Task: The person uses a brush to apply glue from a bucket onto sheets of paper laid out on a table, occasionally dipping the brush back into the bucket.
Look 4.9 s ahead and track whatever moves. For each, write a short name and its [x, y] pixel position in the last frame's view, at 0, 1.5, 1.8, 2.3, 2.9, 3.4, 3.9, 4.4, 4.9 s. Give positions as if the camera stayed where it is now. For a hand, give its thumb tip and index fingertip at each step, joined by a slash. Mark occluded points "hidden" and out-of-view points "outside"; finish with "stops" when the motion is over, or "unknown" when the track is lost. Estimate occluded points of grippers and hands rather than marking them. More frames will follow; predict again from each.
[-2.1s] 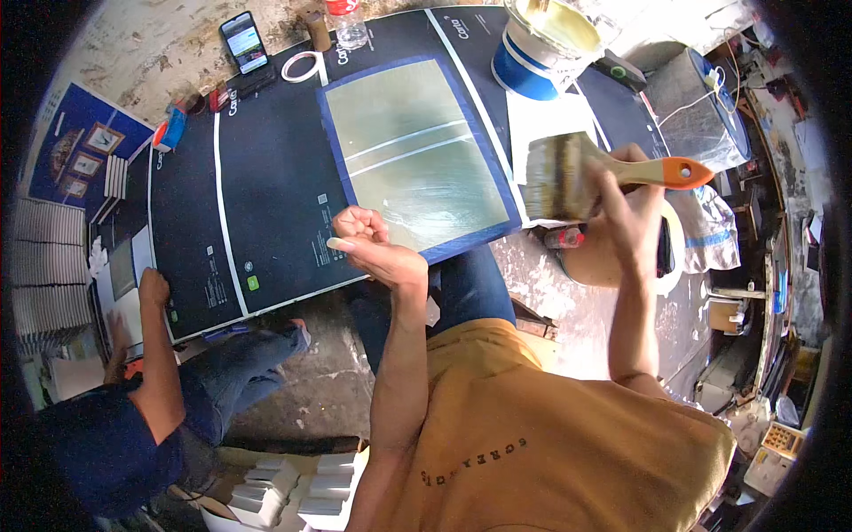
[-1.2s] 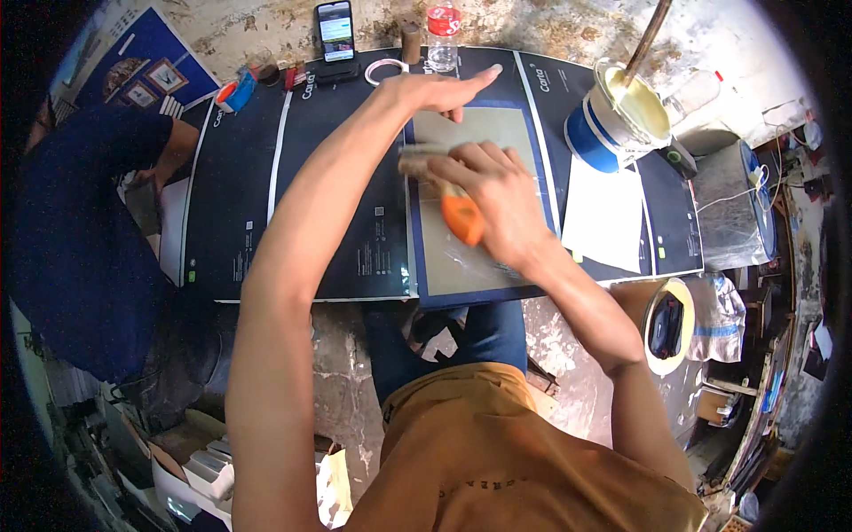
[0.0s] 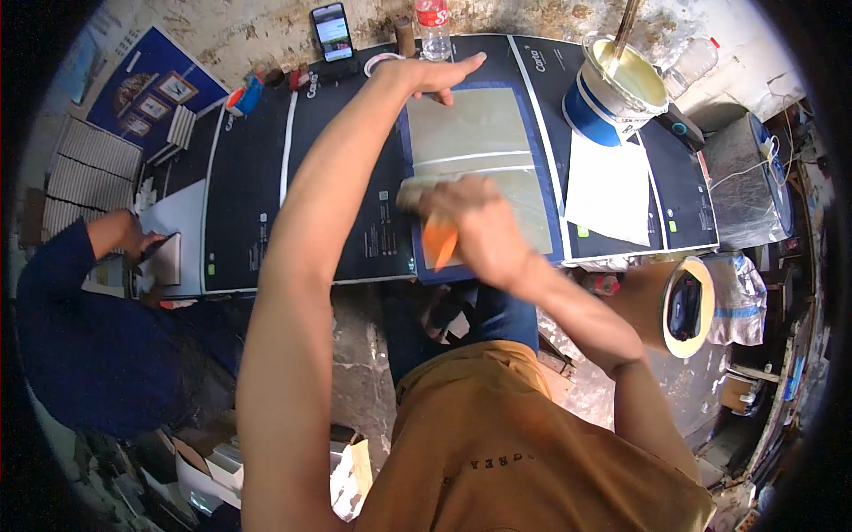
wide paintbrush with orange-tipped wooden handle: [430, 213] [416, 203] [440, 289] [510, 239] [541, 196] [575, 211] [703, 276] [535, 93] [493, 34]
left hand: [487, 70]/[457, 68] [488, 74]/[446, 88] [489, 76]/[440, 98] [490, 76]/[451, 73] [505, 78]/[462, 75] [497, 76]/[462, 77] [487, 96]/[447, 92] [503, 270]/[465, 248] [505, 282]/[469, 254]
right hand: [445, 222]/[420, 200] [436, 210]/[427, 197] [455, 284]/[430, 260] [515, 248]/[495, 228] [552, 216]/[534, 190] [577, 224]/[560, 206] [698, 277]/[696, 255] [525, 100]/[522, 86] [484, 49]/[478, 34]

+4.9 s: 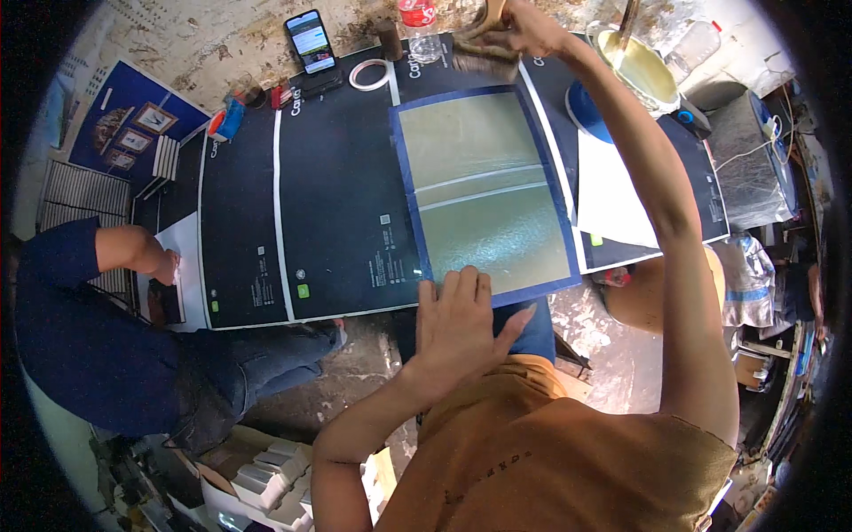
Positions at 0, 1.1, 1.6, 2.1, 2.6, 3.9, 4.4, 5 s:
wide paintbrush with orange-tipped wooden handle: [490, 32] [415, 93] [493, 135] [543, 166] [670, 252] [682, 318] [693, 311] [701, 313]
blue-edged grey book cover sheet: [482, 189] [482, 189] [482, 189] [482, 189] [482, 189] [407, 200] [341, 240] [252, 203]
left hand: [524, 314]/[484, 284] [467, 294]/[440, 262] [464, 295]/[431, 261] [464, 295]/[432, 258] [464, 296]/[434, 258] [341, 207]/[339, 207] [287, 233]/[288, 225] [132, 190]/[153, 144]
right hand: [482, 49]/[473, 32] [428, 123]/[431, 100] [474, 144]/[487, 149] [519, 173]/[536, 151] [654, 235]/[676, 209] [686, 307]/[699, 292] [700, 301]/[716, 287] [708, 304]/[721, 292]

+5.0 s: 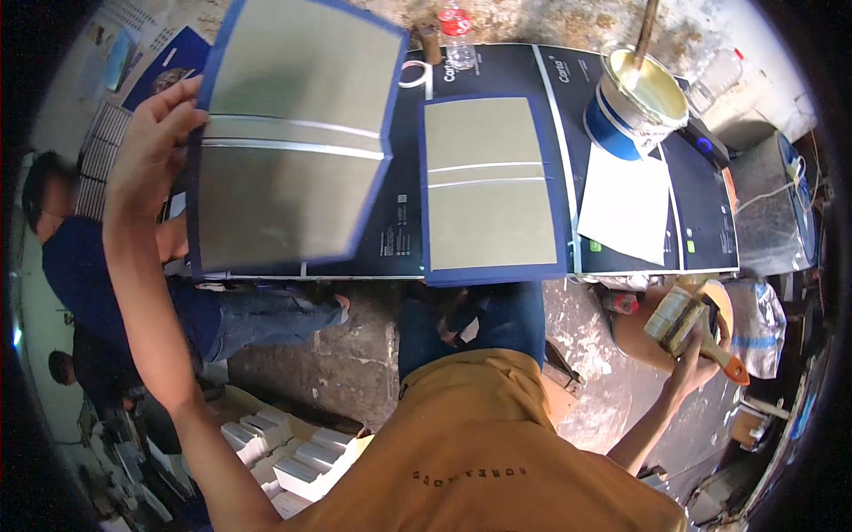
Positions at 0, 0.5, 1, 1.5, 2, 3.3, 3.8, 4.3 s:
wide paintbrush with orange-tipped wooden handle: [694, 334] [712, 242] [603, 102] [539, 55] [579, 149] [699, 317] [715, 325] [724, 298]
blue-edged grey book cover sheet: [293, 136] [483, 208] [482, 208] [482, 208] [480, 210] [356, 208] [293, 221] [290, 219]
left hand: [205, 111]/[227, 85] [436, 222]/[426, 205] [460, 267]/[442, 252] [458, 268]/[442, 256] [452, 264]/[438, 253] [312, 195]/[316, 194] [262, 187]/[250, 182] [506, 215]/[494, 194]
right hand: [701, 324]/[717, 316] [726, 235]/[733, 228] [584, 97]/[598, 101] [523, 62]/[532, 57] [574, 144]/[578, 146] [696, 309]/[708, 312] [719, 313]/[722, 309] [736, 315]/[728, 299]

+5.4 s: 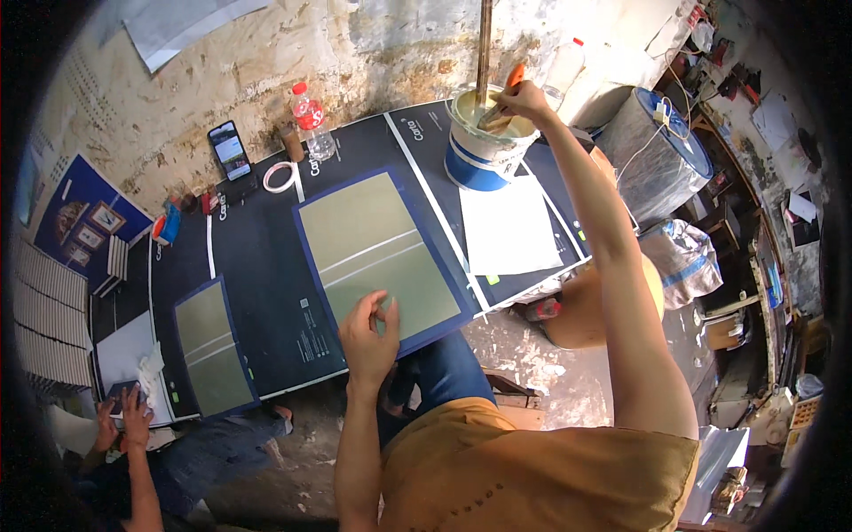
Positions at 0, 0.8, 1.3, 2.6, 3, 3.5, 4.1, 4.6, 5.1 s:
wide paintbrush with orange-tipped wooden handle: [503, 104] [524, 87] [475, 49] [489, 235] [403, 182] [518, 206] [536, 256] [502, 251] [450, 190]
left hand: [393, 305]/[383, 294] [394, 306]/[384, 293] [349, 303]/[359, 299] [308, 323]/[346, 307] [311, 319]/[348, 307] [308, 323]/[348, 302] [300, 334]/[343, 309] [303, 330]/[347, 308] [316, 321]/[358, 308]
right hand: [491, 98]/[503, 105] [509, 63]/[525, 80] [453, 24]/[477, 45] [484, 221]/[485, 216] [401, 173]/[404, 171] [518, 192]/[514, 189] [519, 251]/[529, 249] [483, 246]/[498, 240] [439, 197]/[435, 185]

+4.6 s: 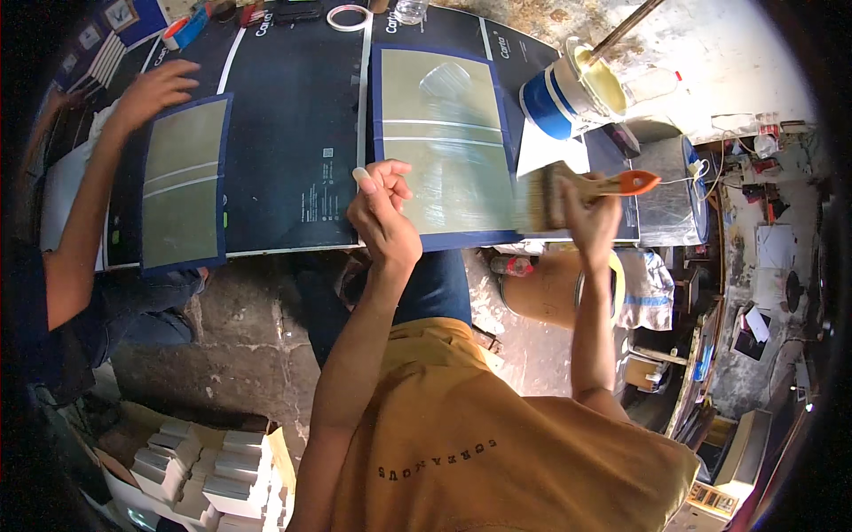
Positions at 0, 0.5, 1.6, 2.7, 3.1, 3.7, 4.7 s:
wide paintbrush with orange-tipped wooden handle: [578, 193] [556, 116] [515, 70] [388, 17] [427, 25] [528, 35] [482, 68]
left hand: [359, 175]/[408, 172] [385, 170]/[422, 178] [391, 167]/[416, 184] [374, 170]/[407, 184] [365, 171]/[397, 187] [368, 162]/[407, 181] [376, 164]/[402, 179]
right hand: [565, 179]/[576, 181] [544, 115]/[542, 103] [512, 68]/[512, 59] [385, 30]/[371, 18] [422, 35]/[410, 23] [511, 37]/[519, 27] [470, 76]/[466, 62]

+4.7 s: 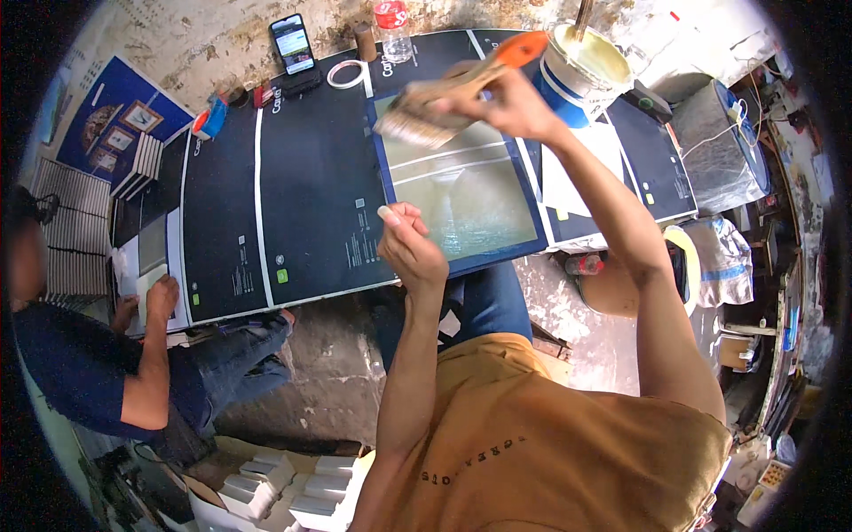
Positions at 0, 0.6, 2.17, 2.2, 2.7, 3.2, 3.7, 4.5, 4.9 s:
wide paintbrush with orange-tipped wooden handle: [455, 94] [472, 111] [629, 188] [637, 192] [645, 237] [422, 146] [398, 134] [452, 194] [466, 208]
left hand: [382, 213]/[419, 216] [393, 209]/[422, 216] [406, 203]/[424, 211] [408, 203]/[425, 211] [384, 209]/[417, 216] [436, 46]/[423, 94] [470, 54]/[456, 75] [475, 57]/[454, 65] [478, 60]/[456, 68]
right hand: [444, 109]/[442, 93] [468, 130]/[459, 113] [608, 175]/[616, 180] [629, 179]/[635, 184] [638, 228]/[643, 229] [432, 162]/[408, 134] [407, 144]/[390, 121] [454, 210]/[430, 176] [470, 224]/[447, 191]

